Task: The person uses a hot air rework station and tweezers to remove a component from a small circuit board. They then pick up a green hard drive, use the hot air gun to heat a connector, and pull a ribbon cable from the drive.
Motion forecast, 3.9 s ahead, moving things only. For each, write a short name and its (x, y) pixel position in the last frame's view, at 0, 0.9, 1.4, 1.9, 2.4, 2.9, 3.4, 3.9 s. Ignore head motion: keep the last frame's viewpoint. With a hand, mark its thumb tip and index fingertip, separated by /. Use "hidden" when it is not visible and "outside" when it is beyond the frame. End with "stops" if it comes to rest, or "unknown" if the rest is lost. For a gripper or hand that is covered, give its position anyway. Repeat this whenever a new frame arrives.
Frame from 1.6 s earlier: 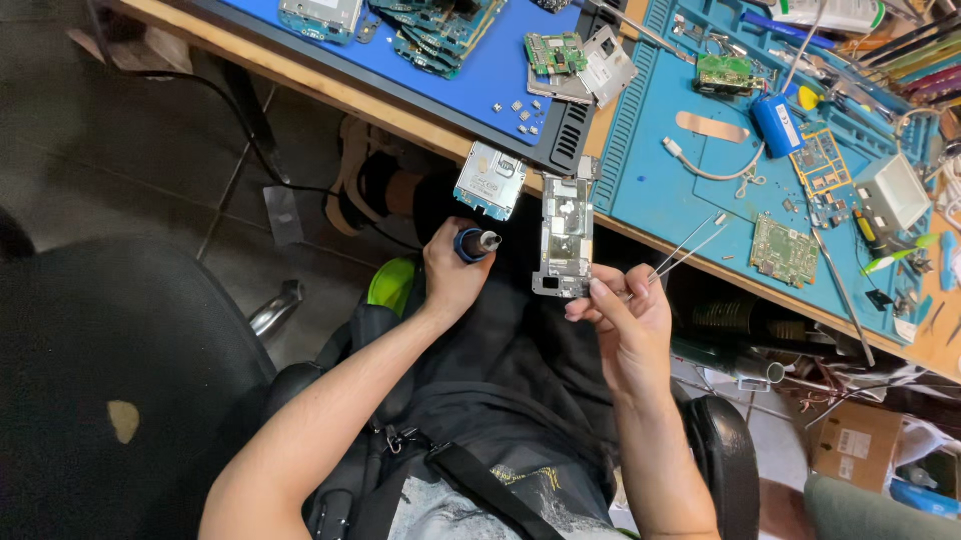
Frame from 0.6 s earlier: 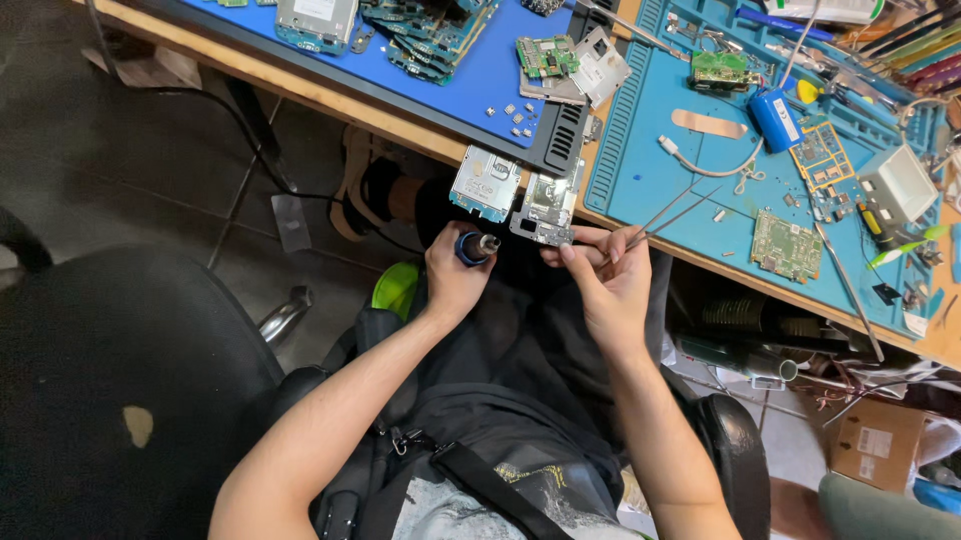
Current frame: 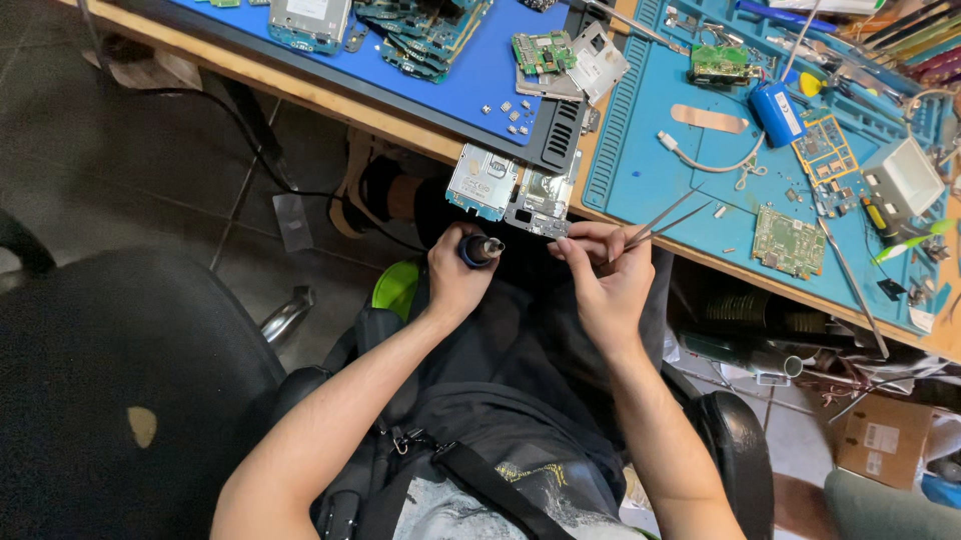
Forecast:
blue hot air gun: (479, 251) (468, 253) (462, 253) (460, 252) (448, 255) (576, 256) (487, 245) (486, 243)
metal tweezers: (646, 234) (650, 249) (649, 252) (653, 250) (645, 255) (770, 273) (693, 192) (668, 210)
left hand: (494, 252)/(479, 237) (488, 258)/(474, 244) (487, 258)/(471, 245) (485, 250)/(471, 245) (480, 253)/(461, 246) (587, 262)/(574, 244) (496, 258)/(484, 230) (502, 256)/(475, 244)
right hand: (564, 238)/(605, 248) (584, 258)/(616, 273) (588, 256)/(618, 274) (599, 261)/(627, 278) (596, 268)/(626, 283) (718, 280)/(738, 312) (695, 220)/(678, 238) (681, 228)/(678, 238)

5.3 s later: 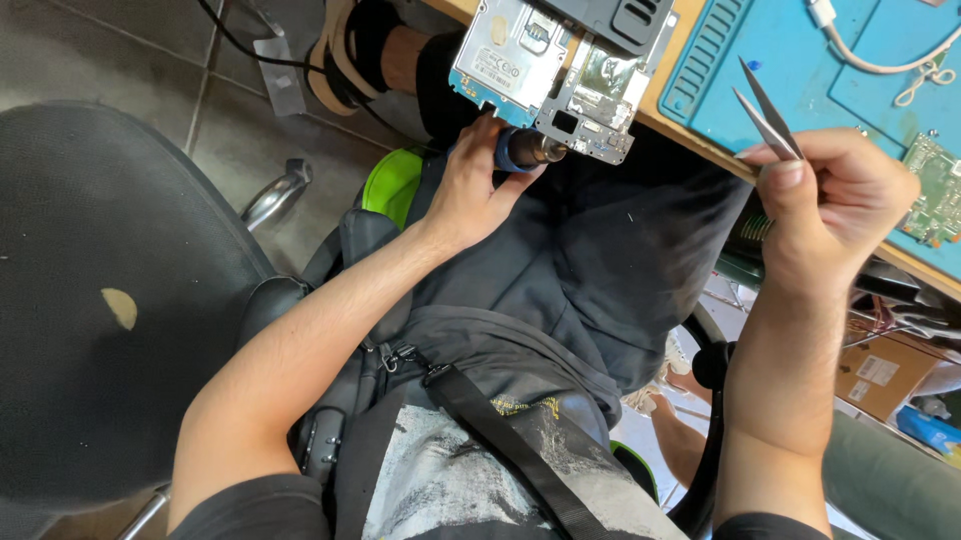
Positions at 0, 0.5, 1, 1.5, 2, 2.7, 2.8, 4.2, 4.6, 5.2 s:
metal tweezers: (788, 147) (790, 131) (848, 93) (883, 155) (893, 122) (884, 125) (888, 120) (870, 125) stops
right hand: (789, 163)/(757, 151) (799, 153)/(761, 145) (836, 146)/(836, 129) outside/(932, 121) (948, 113)/(941, 106) (943, 135)/(929, 124) (937, 135)/(927, 121) (908, 135)/(902, 132) stops

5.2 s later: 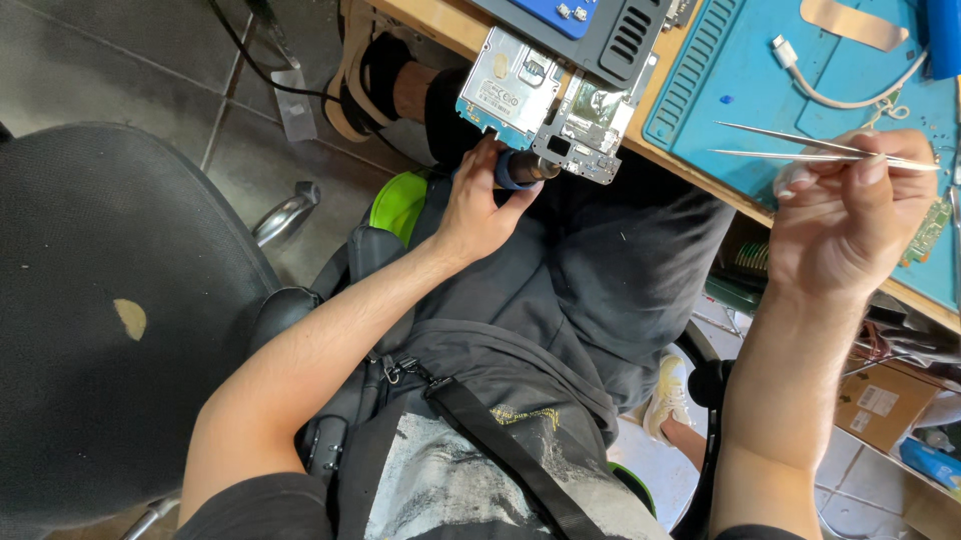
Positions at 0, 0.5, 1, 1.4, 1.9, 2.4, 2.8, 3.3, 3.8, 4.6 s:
metal tweezers: (830, 152) (830, 151) (835, 150) (829, 154) (829, 154) (830, 158) (835, 130) (924, 80) (820, 134) (717, 188)
left hand: (538, 185)/(517, 150) (539, 190)/(515, 148) (537, 186)/(509, 143) (537, 190)/(510, 151) (539, 192)/(514, 157) (538, 187)/(518, 147) (537, 189)/(508, 156) (536, 187)/(511, 164) (526, 190)/(503, 144) (533, 186)/(507, 172)
right hand: (861, 161)/(859, 156) (862, 160)/(860, 155) (873, 160)/(875, 150) (859, 160)/(859, 157) (859, 164)/(859, 157) (863, 171)/(860, 163) (854, 154)/(858, 141) (874, 142)/(846, 131) (830, 171)/(789, 202) (725, 203)/(708, 193)

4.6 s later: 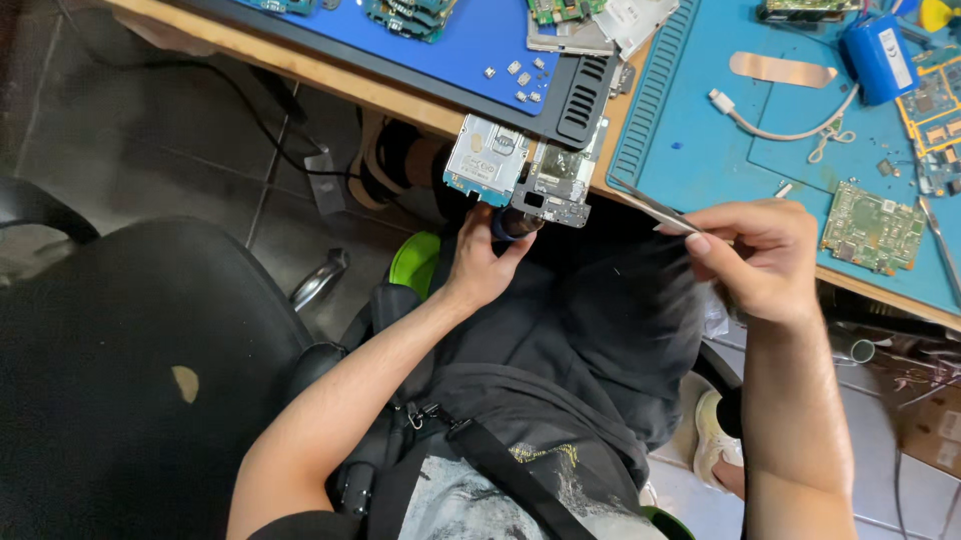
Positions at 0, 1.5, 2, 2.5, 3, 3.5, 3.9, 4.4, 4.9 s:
left hand: (529, 235)/(505, 225) (531, 236)/(507, 204) (532, 234)/(508, 212) (530, 237)/(504, 204) (532, 233)/(510, 214) stops

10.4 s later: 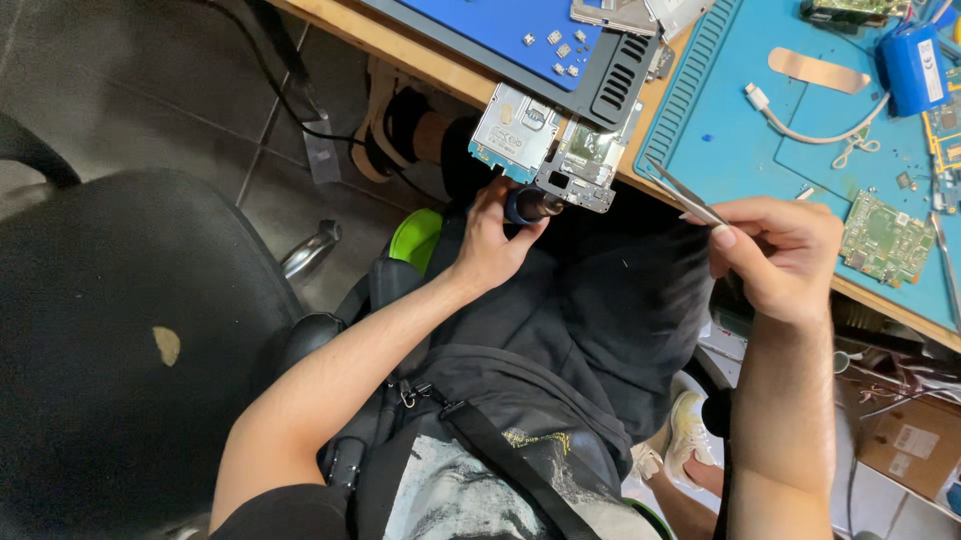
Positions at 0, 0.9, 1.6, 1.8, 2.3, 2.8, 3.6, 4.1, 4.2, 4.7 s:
metal tweezers: (707, 213) (706, 219) (670, 232) (667, 236) (668, 235) (668, 234) (667, 234) stops
right hand: (716, 225)/(699, 218) (719, 226)/(713, 221) (683, 233)/(685, 222) (676, 235)/(679, 228) (678, 233)/(682, 224) (678, 232)/(679, 225) (679, 235)/(681, 227) (681, 235)/(684, 227) (682, 236)/(685, 228) (676, 231)/(679, 224)

